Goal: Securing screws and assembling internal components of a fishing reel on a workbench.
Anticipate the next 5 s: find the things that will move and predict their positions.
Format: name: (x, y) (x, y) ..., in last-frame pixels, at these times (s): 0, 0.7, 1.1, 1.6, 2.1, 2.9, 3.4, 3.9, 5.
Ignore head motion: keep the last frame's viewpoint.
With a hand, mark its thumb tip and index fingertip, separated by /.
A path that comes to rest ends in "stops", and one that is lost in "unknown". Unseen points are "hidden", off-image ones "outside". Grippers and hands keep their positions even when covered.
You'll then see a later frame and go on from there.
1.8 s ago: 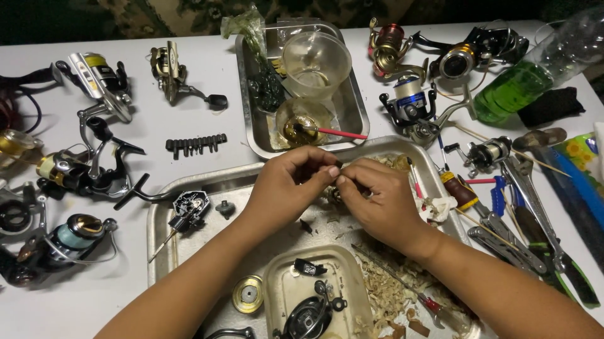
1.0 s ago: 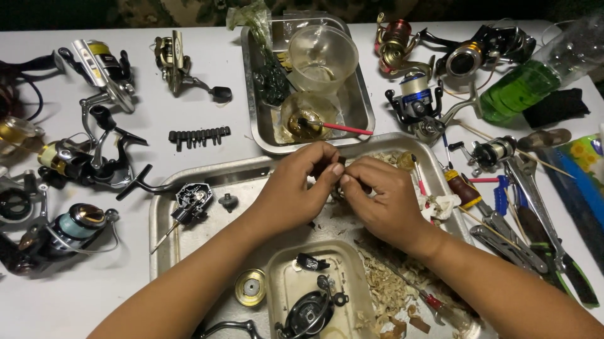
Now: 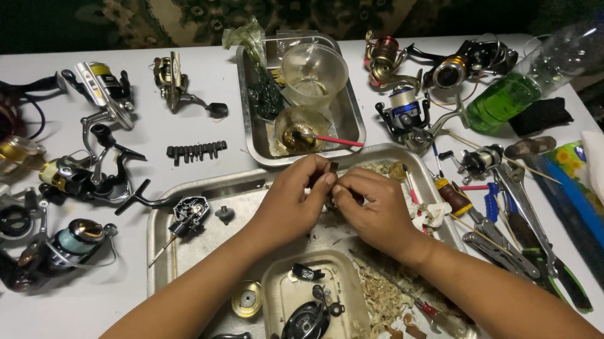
left hand: (331, 175)/(330, 177) (326, 172)/(329, 170) (331, 169)/(332, 171) (329, 171)/(329, 174) (327, 171)/(330, 181) (326, 172)/(330, 165) (328, 178)/(327, 172) (328, 183)/(330, 179) (328, 179)/(331, 177)

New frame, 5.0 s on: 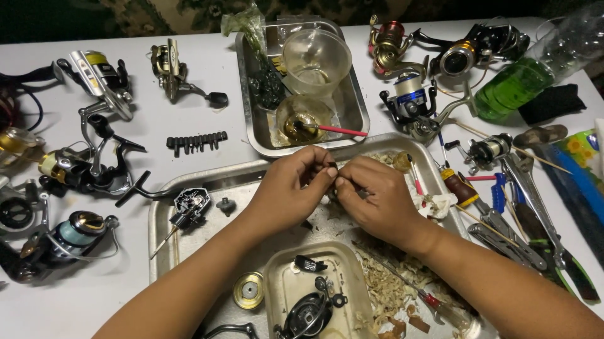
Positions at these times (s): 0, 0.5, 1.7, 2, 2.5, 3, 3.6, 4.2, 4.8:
left hand: (331, 170)/(334, 168) (331, 169)/(336, 167) (331, 165)/(340, 169) (337, 172)/(337, 170) (335, 173)/(338, 169) (333, 169)/(340, 168) (336, 179)/(338, 172) (314, 151)/(329, 143) (327, 162)/(333, 147)
right hand: (334, 173)/(339, 191) (338, 172)/(340, 189) (336, 174)/(342, 192) (344, 171)/(346, 188) (343, 173)/(344, 191) (339, 176)/(344, 193) (340, 174)/(345, 192) (349, 165)/(350, 183) (349, 160)/(348, 177)

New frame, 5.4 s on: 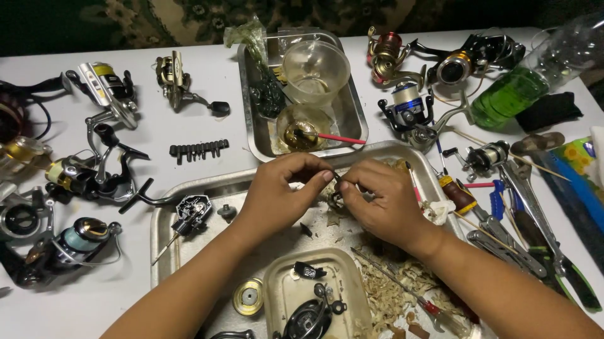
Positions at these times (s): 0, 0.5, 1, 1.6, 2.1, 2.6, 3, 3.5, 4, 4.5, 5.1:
small grey metal reel part: (338, 179) (336, 186) (335, 187) (333, 176) (340, 171) (337, 173) (336, 172) (332, 168) (335, 166) (340, 174) (344, 168)
small brown sandpaper scrap: hidden hidden hidden hidden (298, 174) (302, 177) (304, 178) (303, 178) (305, 179) (305, 182) (305, 186)
left hand: (329, 173)/(331, 166) (330, 181)/(332, 178) (330, 178)/(333, 182) (330, 177)/(329, 177) (320, 163)/(326, 157) (324, 165)/(333, 157) (326, 169)/(334, 159) (325, 169)/(334, 158) (326, 172)/(336, 159) (339, 184)/(341, 168) (327, 180)/(339, 161)
right hand: (338, 176)/(344, 192) (336, 185)/(346, 201) (336, 184)/(348, 204) (338, 177)/(332, 176) (343, 169)/(340, 171) (340, 173)/(339, 173) (342, 171)/(335, 170) (349, 175)/(339, 164) (347, 176)/(339, 154) (345, 177)/(339, 157) (353, 169)/(351, 145)

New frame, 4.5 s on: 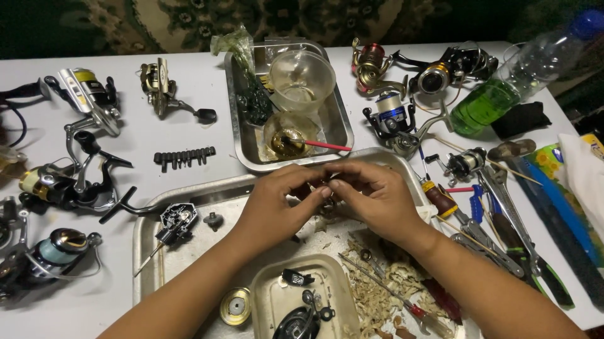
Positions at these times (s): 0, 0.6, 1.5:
left hand: (326, 190)/(329, 174) (314, 187)/(326, 168) (319, 182)/(323, 170)
right hand: (332, 183)/(327, 163) (340, 175)/(338, 152) (329, 191)/(325, 154)

